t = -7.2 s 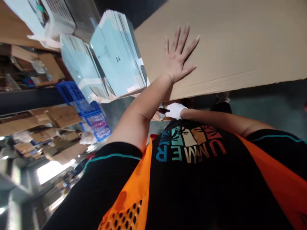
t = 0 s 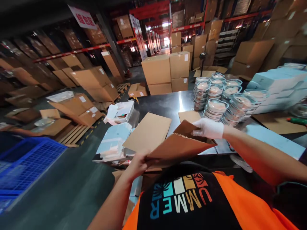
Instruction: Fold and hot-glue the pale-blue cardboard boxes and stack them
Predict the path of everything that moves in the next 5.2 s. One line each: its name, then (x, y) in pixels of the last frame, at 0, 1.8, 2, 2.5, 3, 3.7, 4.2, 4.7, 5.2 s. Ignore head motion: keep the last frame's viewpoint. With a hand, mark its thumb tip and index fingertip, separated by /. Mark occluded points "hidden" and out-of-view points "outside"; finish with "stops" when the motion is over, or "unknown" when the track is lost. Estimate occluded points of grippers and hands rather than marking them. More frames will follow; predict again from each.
folded brown cardboard sheet: (180, 146) (190, 157) (190, 156) (194, 171) (188, 175) (181, 145) (175, 145) (176, 149) (173, 141)
left hand: (158, 158)/(159, 154) (172, 142)/(173, 140) (174, 137)/(174, 134) (178, 156)/(178, 159) (171, 166)/(167, 170) (164, 155)/(164, 163) (157, 151)/(153, 163) (159, 154)/(158, 155) (151, 142)/(151, 142)

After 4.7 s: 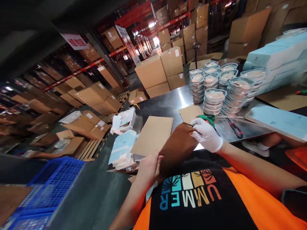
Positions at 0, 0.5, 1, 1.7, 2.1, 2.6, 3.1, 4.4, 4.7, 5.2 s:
folded brown cardboard sheet: (177, 147) (171, 140) (161, 131) (164, 135) (163, 139) (163, 142) (166, 134) (165, 134) (165, 133) (162, 132)
left hand: (160, 155)/(161, 156) (151, 144)/(152, 145) (147, 148)/(149, 151) (145, 147)/(148, 151) (141, 149)/(143, 150) (136, 146)/(137, 152) (146, 147)/(149, 153) (151, 146)/(148, 144) (152, 147)/(148, 147) (157, 148)/(153, 152)
right hand: (189, 131)/(191, 134) (196, 124)/(195, 113) (172, 135)/(189, 98) (185, 127)/(192, 104) (195, 133)/(201, 127) (197, 127)/(204, 122) (175, 130)/(196, 97) (186, 133)/(191, 135) (191, 123)/(196, 134) (174, 137)/(192, 106)

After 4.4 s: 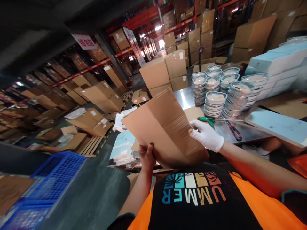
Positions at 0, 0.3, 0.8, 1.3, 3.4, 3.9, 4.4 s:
folded brown cardboard sheet: (166, 131) (165, 130) (163, 129) (162, 132) (169, 126) (169, 129) (179, 145)
left hand: (151, 142)/(148, 141) (152, 143)/(148, 143) (157, 144)/(153, 148) (154, 146)/(151, 151) (166, 142)/(166, 144) (171, 145)/(171, 146) (172, 144)/(170, 136)
right hand: (185, 130)/(190, 133) (189, 121)/(194, 132) (173, 134)/(192, 106) (181, 131)/(192, 113) (186, 119)/(189, 118) (186, 112)/(190, 120) (176, 141)/(186, 140)

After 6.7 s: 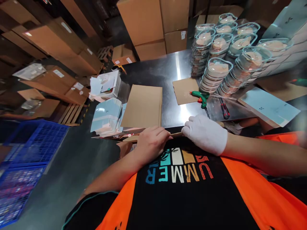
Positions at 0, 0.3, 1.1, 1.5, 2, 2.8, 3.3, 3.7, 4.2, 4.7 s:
folded brown cardboard sheet: (176, 135) (176, 136) (174, 112) (171, 121) (169, 122) (173, 117) stops
red and black utility knife: (224, 109) (224, 109) (224, 109) (224, 109) (224, 108) (208, 131) (208, 131) (208, 133) (204, 129) (204, 131)
left hand: (171, 134)/(167, 139) (170, 136)/(166, 139) (161, 120)/(163, 118) (170, 135)/(172, 133) (178, 125)/(177, 116) (181, 120)/(178, 112) (181, 120)/(177, 112) (181, 119)/(178, 111) (181, 121)/(180, 112) (181, 122)/(181, 112)
right hand: (186, 130)/(187, 134) (193, 134)/(196, 135) (200, 113)/(198, 115) (200, 124)/(198, 122) (222, 116)/(226, 113) (206, 136)/(211, 138) (210, 136)/(213, 137) (210, 138)/(213, 139) (203, 134)/(208, 135) (203, 136)/(208, 137)

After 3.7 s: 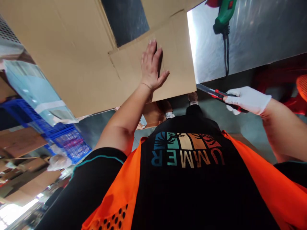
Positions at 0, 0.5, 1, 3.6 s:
folded brown cardboard sheet: (154, 63) (153, 61) (155, 62) (164, 66)
red and black utility knife: (221, 96) (213, 89) (211, 92) (149, 114)
left hand: (169, 72)/(163, 47) (172, 73)/(168, 46) (172, 74)/(169, 46) (176, 70)/(173, 48)
right hand: (221, 100)/(226, 104) (211, 93)/(219, 95) (210, 96)/(218, 99) (152, 115)/(159, 116)

